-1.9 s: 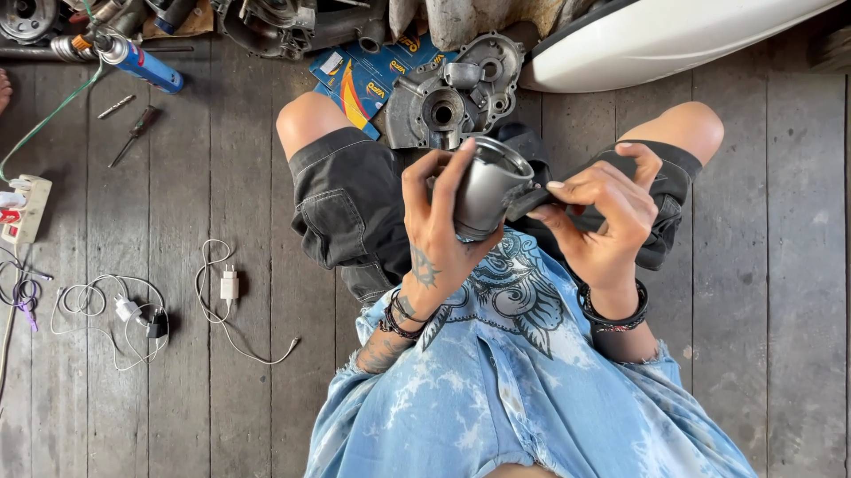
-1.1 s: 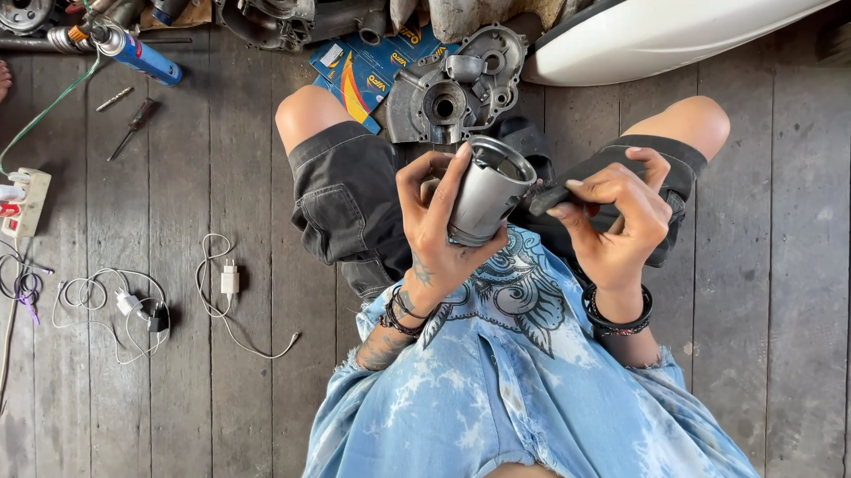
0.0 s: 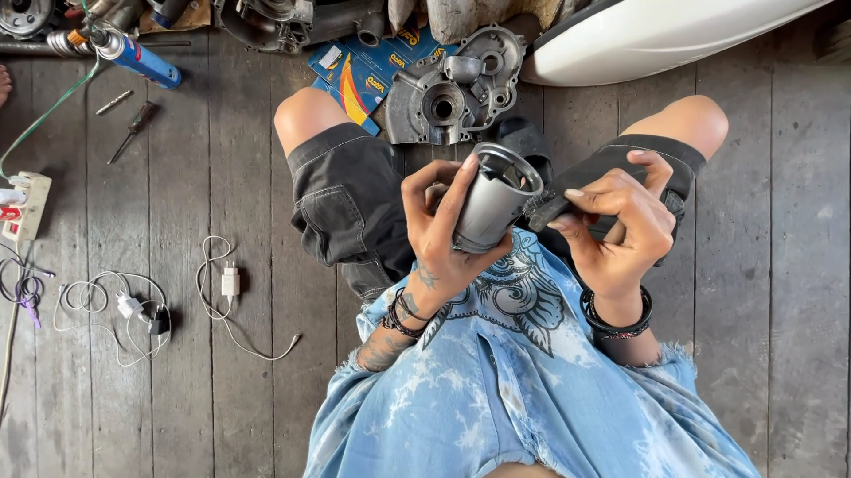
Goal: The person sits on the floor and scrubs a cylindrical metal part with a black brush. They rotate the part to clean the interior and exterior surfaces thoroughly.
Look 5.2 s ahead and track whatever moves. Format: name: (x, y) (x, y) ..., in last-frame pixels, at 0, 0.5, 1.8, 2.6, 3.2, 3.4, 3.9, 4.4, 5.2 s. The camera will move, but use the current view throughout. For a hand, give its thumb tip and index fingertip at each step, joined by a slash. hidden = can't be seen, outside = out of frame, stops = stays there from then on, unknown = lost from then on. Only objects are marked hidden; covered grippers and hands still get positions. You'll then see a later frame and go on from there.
silver metal piston: (495, 198) (488, 197) (484, 206) (493, 219) stops
black long-handled brush: (601, 203) (613, 183) (609, 203) (657, 192) (656, 204) (658, 201) (645, 210) stops
left hand: (508, 217)/(469, 159) (513, 225)/(461, 149) (509, 237)/(468, 151) (518, 251)/(480, 160) stops
right hand: (546, 218)/(567, 201) (590, 199)/(589, 175) (536, 242)/(565, 199) (576, 242)/(610, 199) (561, 259)/(589, 210) (564, 255)/(593, 209) (552, 266)/(576, 219) stops

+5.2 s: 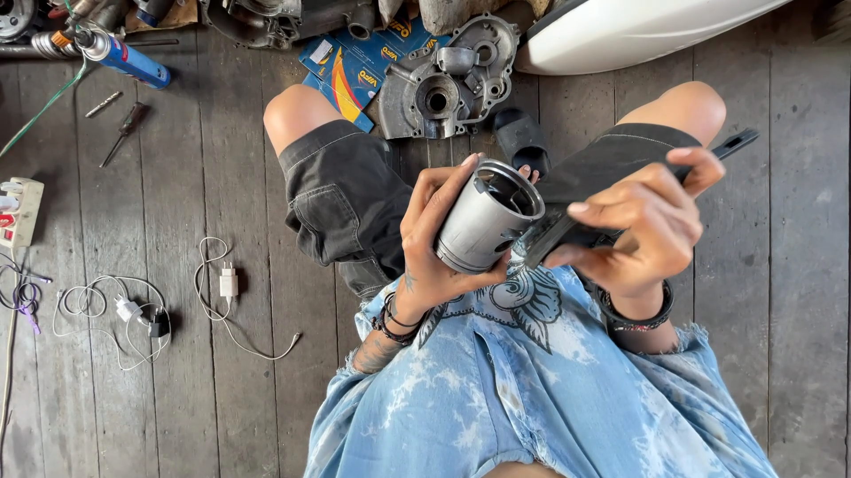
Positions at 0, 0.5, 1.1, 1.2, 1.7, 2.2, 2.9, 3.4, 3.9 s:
silver metal piston: (488, 216) (492, 217) (482, 202) (485, 202) (478, 198) (477, 202) (480, 199) (478, 226) (471, 230)
black long-handled brush: (638, 202) (634, 207) (590, 213) (606, 200) (590, 210) (591, 211) (608, 187) (628, 180) (615, 180)
left hand: (514, 246)/(468, 159) (515, 247)/(473, 169) (504, 214)/(470, 163) (504, 225)/(473, 161) (508, 221)/(463, 157) (501, 209)/(469, 158) (502, 222)/(470, 169) (500, 276)/(472, 192) (472, 290)/(465, 187)
right hand: (549, 260)/(575, 213) (541, 266)/(570, 219) (499, 266)/(529, 229) (516, 243)/(545, 204) (502, 254)/(532, 221) (502, 255)/(536, 222) (520, 228)/(552, 191) (530, 244)/(563, 204) (522, 266)/(546, 221)

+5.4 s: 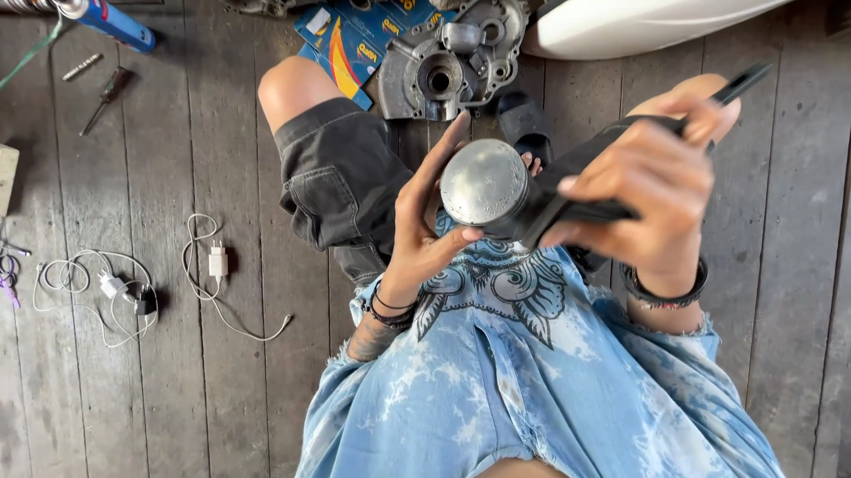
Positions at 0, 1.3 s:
black long-handled brush: (641, 170) (620, 180)
left hand: (477, 235)/(456, 127) (493, 244)/(469, 145)
right hand: (544, 236)/(570, 196) (511, 258)/(549, 216)

